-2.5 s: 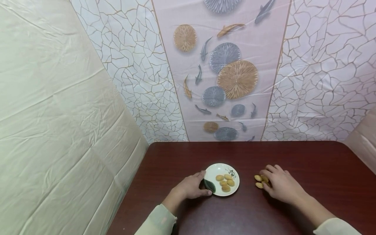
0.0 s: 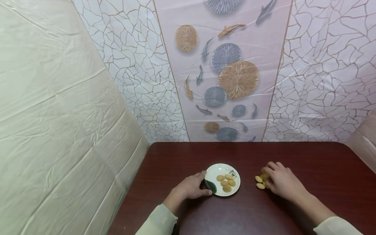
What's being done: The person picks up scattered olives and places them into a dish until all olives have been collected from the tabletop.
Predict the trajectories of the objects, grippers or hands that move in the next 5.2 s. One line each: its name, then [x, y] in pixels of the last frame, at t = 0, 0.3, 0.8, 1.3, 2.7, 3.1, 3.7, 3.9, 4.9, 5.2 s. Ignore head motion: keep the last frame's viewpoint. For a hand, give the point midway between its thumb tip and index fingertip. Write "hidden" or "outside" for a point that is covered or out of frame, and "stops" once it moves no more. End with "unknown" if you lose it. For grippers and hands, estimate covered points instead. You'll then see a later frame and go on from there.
yellow olive: [264, 176] [260, 175] [250, 177] [240, 178] [237, 179] stops
right hand: [266, 176] [260, 176] [250, 177] [241, 179] [238, 180] [238, 179] [239, 178] [240, 178] [251, 179] [256, 180]

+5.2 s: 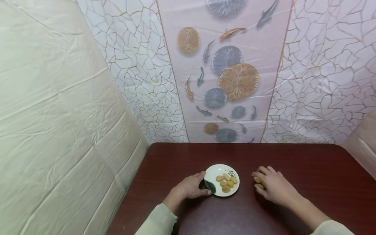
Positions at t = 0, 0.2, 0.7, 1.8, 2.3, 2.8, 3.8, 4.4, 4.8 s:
yellow olive: hidden hidden [266, 185] [266, 186] [266, 184] [261, 183] [251, 182] [244, 183] [238, 184]
right hand: [255, 180] [257, 181] [260, 181] [265, 187] [265, 184] [261, 183] [251, 183] [244, 183] [239, 184]

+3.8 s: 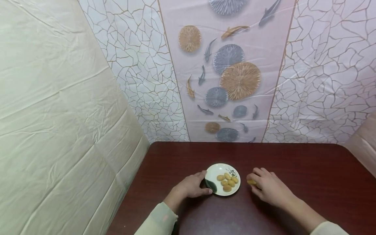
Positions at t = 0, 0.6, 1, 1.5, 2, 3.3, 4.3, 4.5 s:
yellow olive: [252, 182] [245, 182] [239, 183] [233, 185] [229, 186] [222, 187] stops
right hand: [252, 183] [245, 183] [240, 184] [234, 186] [230, 187] [223, 188] [225, 187] [226, 187]

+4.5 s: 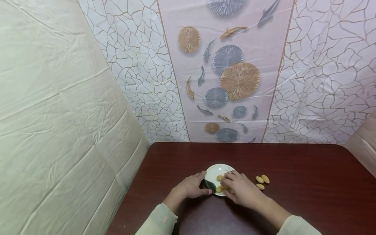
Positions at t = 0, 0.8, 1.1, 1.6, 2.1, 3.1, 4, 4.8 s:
yellow olive: [265, 179] [265, 179] hidden hidden hidden [265, 177] [265, 178] [255, 177]
right hand: [226, 187] [235, 182] [240, 181] [248, 181] [257, 180] [264, 178] [267, 179] [255, 178]

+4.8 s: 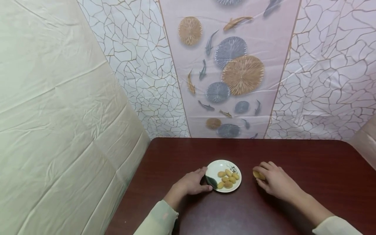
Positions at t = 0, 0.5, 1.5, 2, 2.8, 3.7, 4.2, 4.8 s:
yellow olive: [257, 174] [249, 175] [236, 177] [231, 178] [224, 179] [221, 180] stops
right hand: [257, 175] [250, 175] [238, 177] [233, 178] [227, 180] [224, 181] stops

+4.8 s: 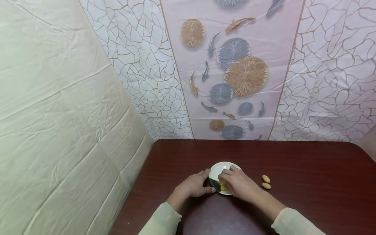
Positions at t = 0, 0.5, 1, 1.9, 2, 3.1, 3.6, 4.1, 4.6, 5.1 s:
right hand: [226, 181] [225, 180] [231, 182] [250, 179] [250, 179] [262, 182] [265, 182] [265, 182] stops

